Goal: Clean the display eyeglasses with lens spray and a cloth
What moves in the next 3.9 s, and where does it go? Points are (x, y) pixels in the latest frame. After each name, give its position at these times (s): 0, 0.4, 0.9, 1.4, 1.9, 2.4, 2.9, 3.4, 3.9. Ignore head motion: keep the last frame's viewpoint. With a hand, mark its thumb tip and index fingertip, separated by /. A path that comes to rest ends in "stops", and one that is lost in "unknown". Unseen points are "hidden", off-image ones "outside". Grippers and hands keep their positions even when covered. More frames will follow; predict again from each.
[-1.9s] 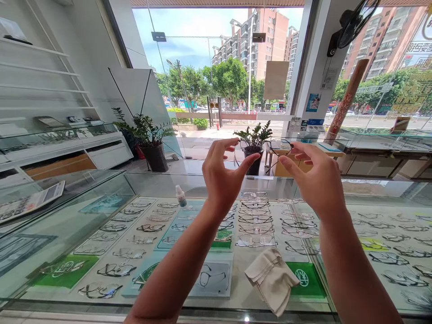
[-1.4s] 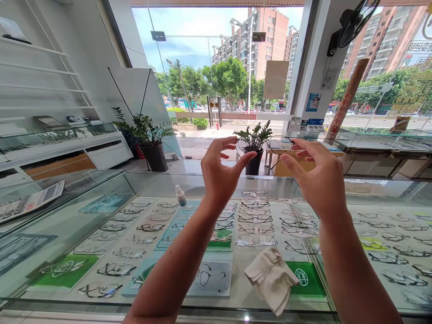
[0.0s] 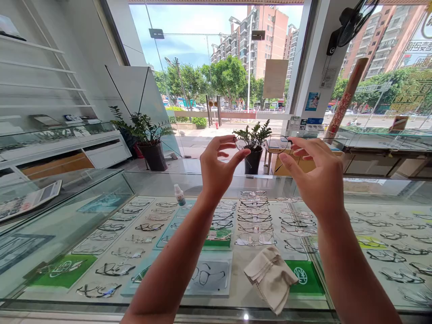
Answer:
left hand: (249, 150)/(236, 140) (254, 152)/(235, 141) (256, 153)/(236, 142) (256, 153)/(236, 141) (250, 153)/(232, 134) (251, 154)/(233, 135) (250, 154)/(232, 134) (252, 155)/(235, 135) (249, 152)/(232, 131)
right hand: (282, 154)/(286, 139) (278, 156)/(287, 139) (279, 156)/(288, 140) (279, 155)/(288, 140) (297, 143)/(292, 139) (295, 143)/(292, 140) (295, 143)/(290, 140) (297, 143)/(290, 138) (288, 146)/(282, 142)

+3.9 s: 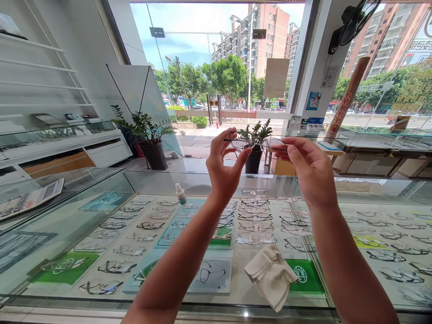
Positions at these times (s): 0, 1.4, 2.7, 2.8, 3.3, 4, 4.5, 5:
thin dark-rimmed eyeglasses: (257, 143) (266, 152) (262, 158) (262, 158) (288, 185) (299, 196) (295, 198) hidden
left hand: (250, 152)/(233, 131) (266, 163)/(257, 140) (264, 158)/(264, 161) (263, 159)/(263, 163) (283, 186)/(281, 190) (295, 200)/(293, 203) (290, 201)/(288, 202) (288, 195)/(287, 194)
right hand: (289, 145)/(283, 142) (276, 156)/(272, 158) (266, 165)/(261, 160) (269, 165)/(264, 164) (324, 178)/(328, 191) (324, 184)/(326, 195) (321, 185)/(324, 196) (320, 185)/(323, 198)

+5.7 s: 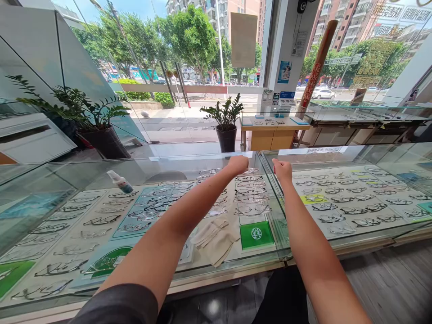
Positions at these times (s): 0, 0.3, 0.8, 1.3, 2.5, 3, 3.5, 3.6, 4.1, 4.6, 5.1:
clear pinkish eyeglasses with red temple tips: hidden (246, 158) (196, 138) (178, 129) (178, 134) (185, 137) (185, 142) (184, 143) (163, 156) (162, 136) (177, 135)
left hand: (249, 170)/(246, 166) (244, 159)/(242, 159) (193, 139)/(195, 144) (172, 133)/(176, 139) (176, 134)/(179, 141) (183, 141)/(185, 147) (182, 145)/(184, 149) (180, 146)/(182, 151) (162, 159)/(160, 164) (162, 139)/(162, 145) (169, 137)/(170, 143)
right hand: (274, 160)/(275, 171) (271, 161)/(273, 172) (222, 140)/(225, 153) (188, 134)/(190, 140) (181, 144)/(197, 138) (186, 150)/(203, 142) (197, 153)/(206, 141) (199, 153)/(207, 141) (214, 154)/(217, 145) (203, 140)/(208, 139) (202, 146)/(201, 147)

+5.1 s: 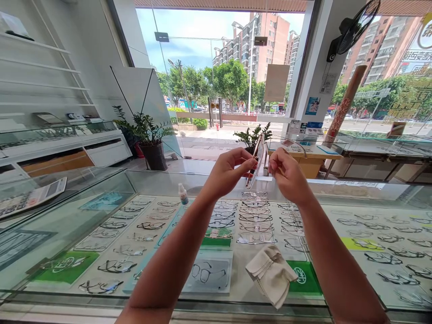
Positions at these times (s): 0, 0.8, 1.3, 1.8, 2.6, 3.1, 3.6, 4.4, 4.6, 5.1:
clear pinkish eyeglasses with red temple tips: (259, 160) (263, 162) (261, 167) (263, 164) (260, 157) (276, 167) (280, 181) (254, 191) (249, 195) (245, 199)
small lens spray bottle: (183, 194) (183, 194) (183, 194) (183, 194) (183, 194) (184, 192) (185, 192) (223, 201) (227, 204) (230, 208)
left hand: (259, 162)/(253, 166) (263, 165)/(259, 168) (249, 150)/(245, 154) (242, 147)/(240, 151) (261, 161)/(260, 162) (192, 163)/(191, 158) (198, 192)/(189, 188) (218, 182)/(228, 204) (226, 188)/(232, 207) (235, 192)/(237, 209)
right hand: (272, 170)/(277, 172) (265, 156)/(268, 162) (273, 154)/(277, 163) (282, 150)/(287, 158) (255, 168)/(252, 161) (274, 172)/(269, 172) (279, 183)/(274, 183) (253, 198)/(248, 202) (251, 199)/(247, 205) (246, 205)/(243, 214)

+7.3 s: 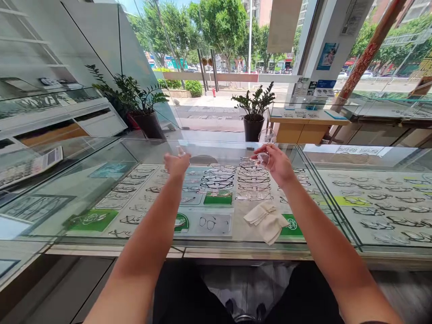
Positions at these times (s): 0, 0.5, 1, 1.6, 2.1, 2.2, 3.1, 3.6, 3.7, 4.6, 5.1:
clear pinkish eyeglasses with red temple tips: (265, 152) (273, 143) (270, 144) (271, 144) (273, 143) (273, 143) (250, 126) (246, 124) (247, 124) (250, 130) (252, 132)
beige cleaning cloth: (266, 221) (271, 224) (271, 226) (268, 221) (252, 188) (246, 177) (230, 119) (232, 114) (234, 114) (234, 120) (239, 116)
left hand: (191, 152)/(181, 146) (268, 207)/(264, 209) (262, 214)/(260, 215) (267, 199)/(263, 207) (255, 171)/(247, 176) (246, 162)/(241, 166) (226, 97)/(222, 105) (239, 108)/(236, 117) (235, 108)/(239, 115) (246, 112)/(243, 129) (247, 122)/(244, 116)
right hand: (266, 145)/(262, 150) (273, 140)/(268, 146) (270, 141)/(266, 147) (271, 141)/(267, 147) (273, 141)/(269, 145) (273, 140)/(269, 145) (250, 115)/(244, 127) (243, 121)/(240, 131) (244, 122)/(241, 130) (248, 127)/(245, 137) (251, 125)/(249, 135)

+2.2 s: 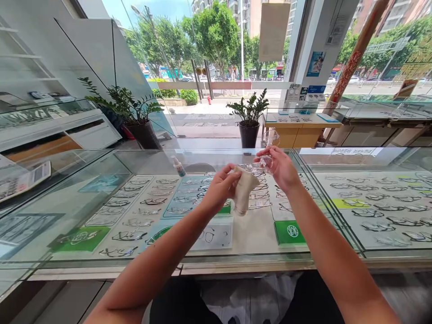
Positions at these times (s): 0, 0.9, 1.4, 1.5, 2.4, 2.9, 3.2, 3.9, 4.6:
clear pinkish eyeglasses with red temple tips: (269, 150) (246, 136) (242, 134) (243, 134) (246, 140) (248, 142) (248, 143) (248, 146) (248, 150)
beige cleaning cloth: (244, 187) (226, 131) (228, 126) (230, 126) (230, 133) (234, 128) (235, 128) (232, 132) (232, 134)
left hand: (244, 171)/(238, 174) (221, 108)/(217, 116) (234, 119)/(232, 127) (230, 119)/(235, 125) (242, 123)/(239, 139) (243, 132)/(239, 126) (246, 132)/(241, 130) (248, 132)/(239, 133) (235, 126)/(239, 131)
right hand: (269, 148)/(266, 153) (245, 125)/(240, 136) (239, 131)/(236, 140) (240, 132)/(237, 140) (244, 137)/(242, 147) (247, 135)/(245, 145) (247, 136)/(246, 147) stops

